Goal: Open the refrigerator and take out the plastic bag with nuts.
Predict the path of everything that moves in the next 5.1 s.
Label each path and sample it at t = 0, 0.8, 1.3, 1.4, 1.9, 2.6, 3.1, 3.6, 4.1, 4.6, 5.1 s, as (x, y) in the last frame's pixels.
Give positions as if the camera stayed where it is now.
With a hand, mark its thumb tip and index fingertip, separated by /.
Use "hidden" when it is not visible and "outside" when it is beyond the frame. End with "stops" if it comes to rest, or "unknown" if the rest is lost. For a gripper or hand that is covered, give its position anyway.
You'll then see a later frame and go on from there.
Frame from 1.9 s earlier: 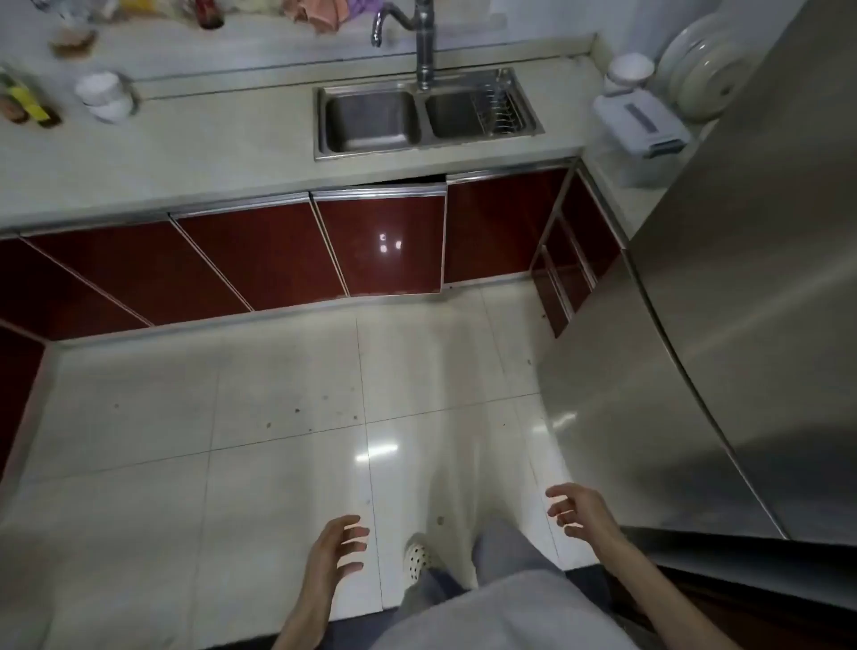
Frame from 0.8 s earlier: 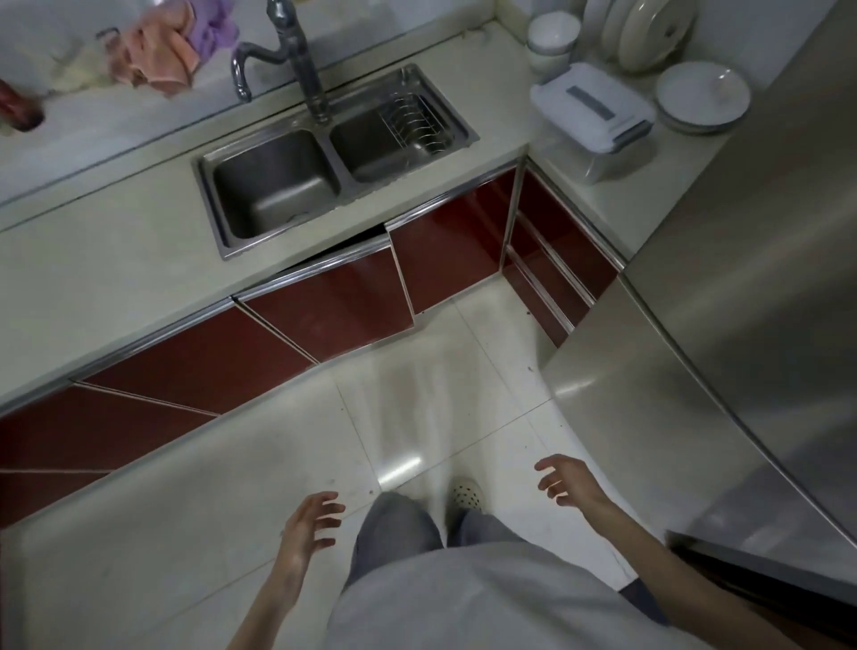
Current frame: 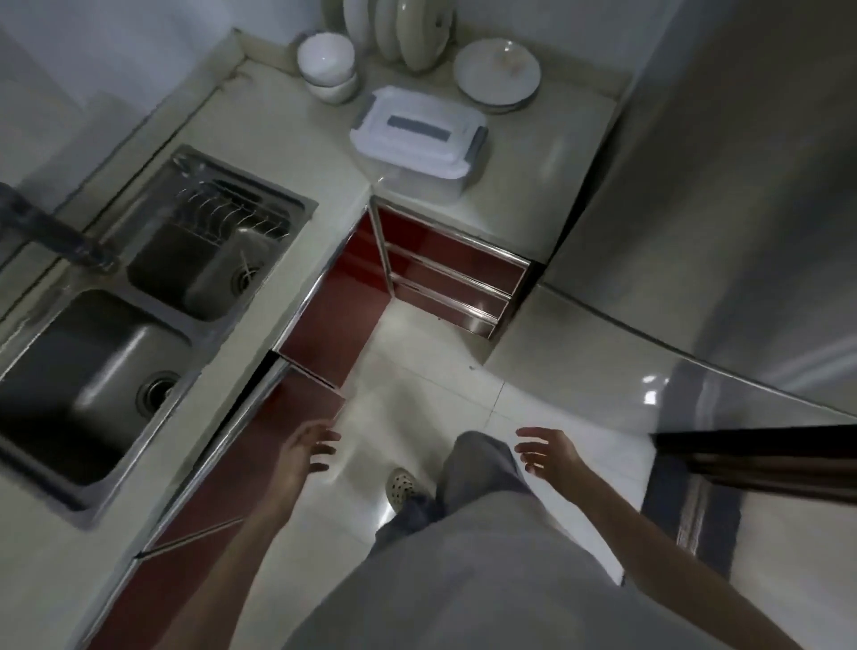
stainless steel upper refrigerator door: (737, 228) (737, 228) outside outside outside outside outside outside outside stops
left hand: (321, 433)/(336, 431) (619, 113)/(617, 128) (740, 31)/(716, 42) (745, 31)/(715, 39) (737, 57)/(701, 60) outside/(822, 637) outside outside outside (517, 357)/(526, 371) (498, 333)/(509, 343)
right hand: (538, 442)/(517, 441) (557, 214)/(554, 195) (606, 199)/(599, 180) (606, 197)/(601, 176) (597, 207)/(605, 197) (661, 570)/(663, 559) outside outside outside (651, 581)/(635, 573) (706, 481)/(692, 470)

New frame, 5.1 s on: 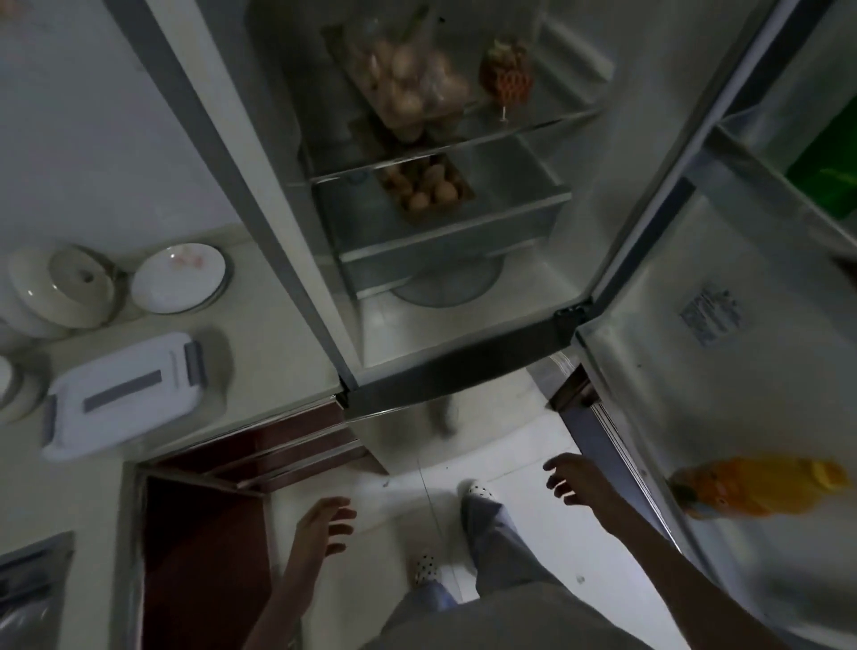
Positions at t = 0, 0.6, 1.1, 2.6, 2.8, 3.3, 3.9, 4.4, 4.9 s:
stainless steel upper refrigerator door: (750, 348) (750, 348) (750, 348) (750, 348) (750, 348) (815, 344) (539, 287) (553, 178) (412, 182)
clear plastic nut bag with red label: (506, 64) (506, 64) (502, 39) outside outside outside (532, 634) (386, 428) (333, 419)
left hand: (334, 509)/(350, 508) (341, 459)/(353, 456) (340, 450)/(348, 446) (694, 562)/(723, 589) outside outside outside (302, 393)/(286, 385) (207, 415)/(218, 406)
right hand: (561, 474)/(547, 476) (538, 131)/(532, 121) (522, 6)/outside outside outside outside outside (384, 419)/(385, 437) (312, 411)/(315, 419)

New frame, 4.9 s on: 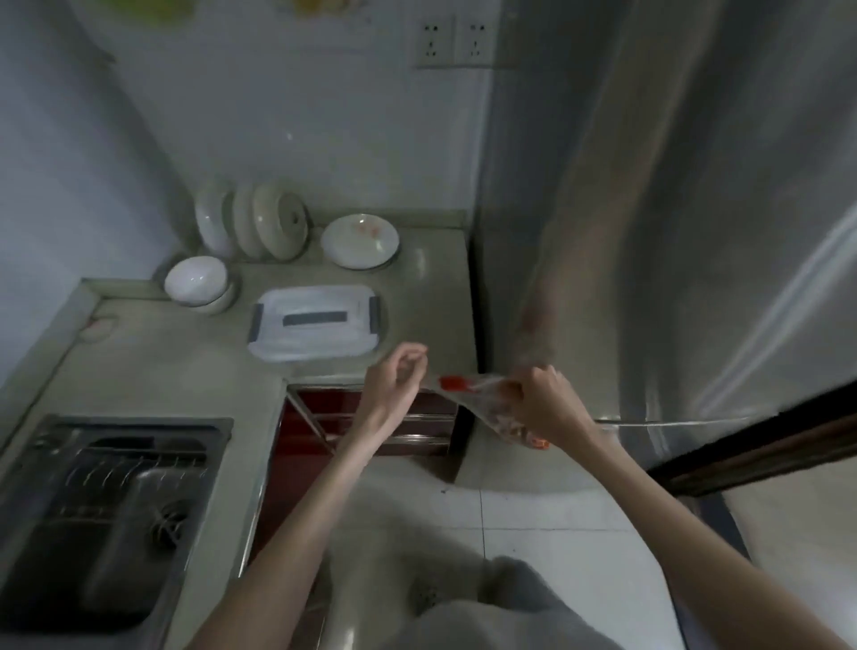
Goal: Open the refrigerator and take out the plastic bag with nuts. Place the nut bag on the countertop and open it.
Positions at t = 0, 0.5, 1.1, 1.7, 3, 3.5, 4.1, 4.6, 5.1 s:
clear plastic nut bag with red label: (493, 405) (323, 481) (324, 635) outside outside outside hidden hidden hidden
left hand: (429, 360)/(432, 356) outside/(230, 633) outside outside outside unknown
right hand: (514, 388)/(510, 396) (351, 478)/(348, 477) (327, 621)/(326, 613) outside outside outside unknown

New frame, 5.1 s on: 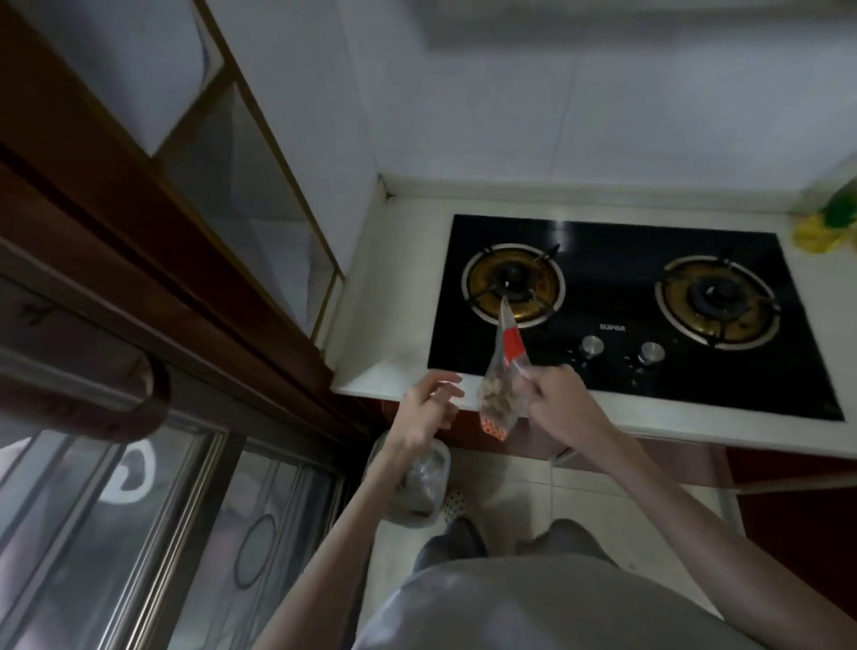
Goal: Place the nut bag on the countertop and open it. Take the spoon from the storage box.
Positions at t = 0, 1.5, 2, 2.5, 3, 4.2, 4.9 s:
clear plastic nut bag with red label: (503, 378) (514, 313) (635, 338) (839, 412) outside outside outside
left hand: (446, 386)/(461, 384) (514, 294)/(513, 288) (656, 294)/(650, 273) outside outside outside outside
right hand: (521, 377)/(503, 365) (516, 261)/(510, 286) (708, 313)/(711, 335) outside outside outside unknown

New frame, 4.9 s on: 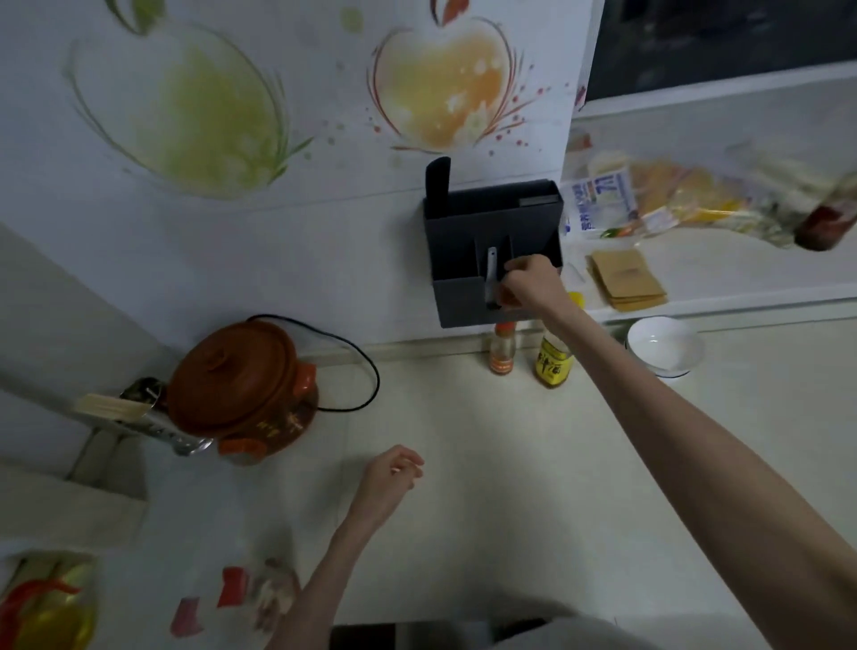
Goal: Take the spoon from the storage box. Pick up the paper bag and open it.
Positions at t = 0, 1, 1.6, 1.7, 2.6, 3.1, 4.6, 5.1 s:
white ceramic spoon with red pattern: (491, 272) (481, 257) (485, 285) (486, 285) (570, 430) (756, 589) (856, 460) outside
stack of brown paper bags: (627, 277) (627, 277) (627, 277) (627, 277) (627, 277) (627, 277) (632, 262) (751, 343)
left hand: (405, 474)/(420, 469) (394, 476)/(411, 468) (376, 488)/(393, 481) (372, 493)/(389, 486) (431, 526)/(450, 528) (582, 572)/(604, 577) (641, 293)/(647, 278) (731, 358)/(732, 342)
right hand: (507, 288)/(499, 286) (475, 276)/(482, 267) (476, 266)/(482, 274) (481, 261)/(485, 273) (580, 473)/(564, 466) outside outside outside

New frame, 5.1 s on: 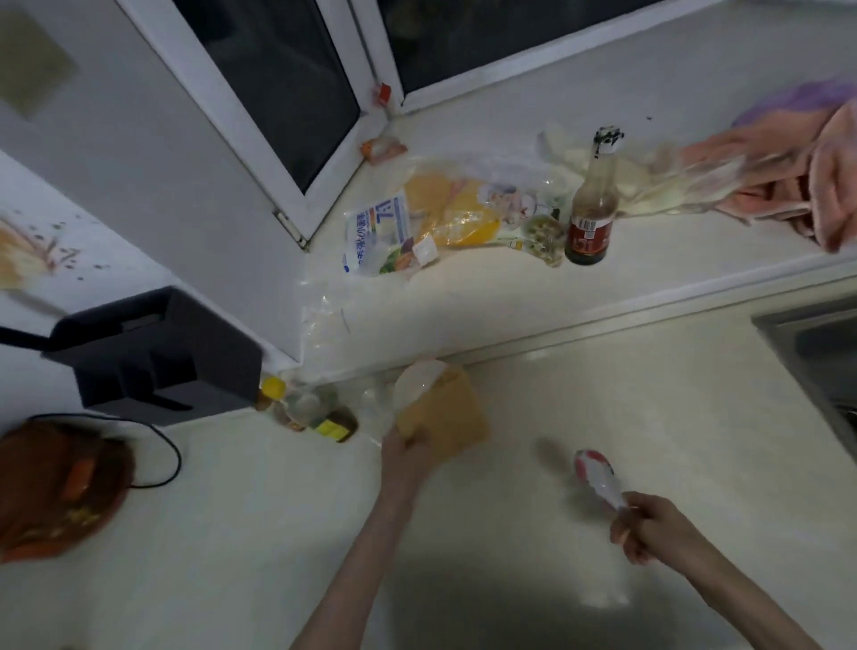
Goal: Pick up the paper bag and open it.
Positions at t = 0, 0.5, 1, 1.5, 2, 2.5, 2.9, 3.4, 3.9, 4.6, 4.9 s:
white ceramic spoon with red pattern: (603, 481) (542, 528) outside outside outside outside outside outside outside outside outside
stack of brown paper bags: (445, 415) (454, 579) outside outside outside outside outside outside stops
left hand: (424, 435)/(428, 415) (439, 602)/(427, 577) outside outside outside outside outside outside outside outside outside
right hand: (636, 522)/(615, 522) (575, 558)/(557, 550) outside outside outside outside outside outside outside outside outside

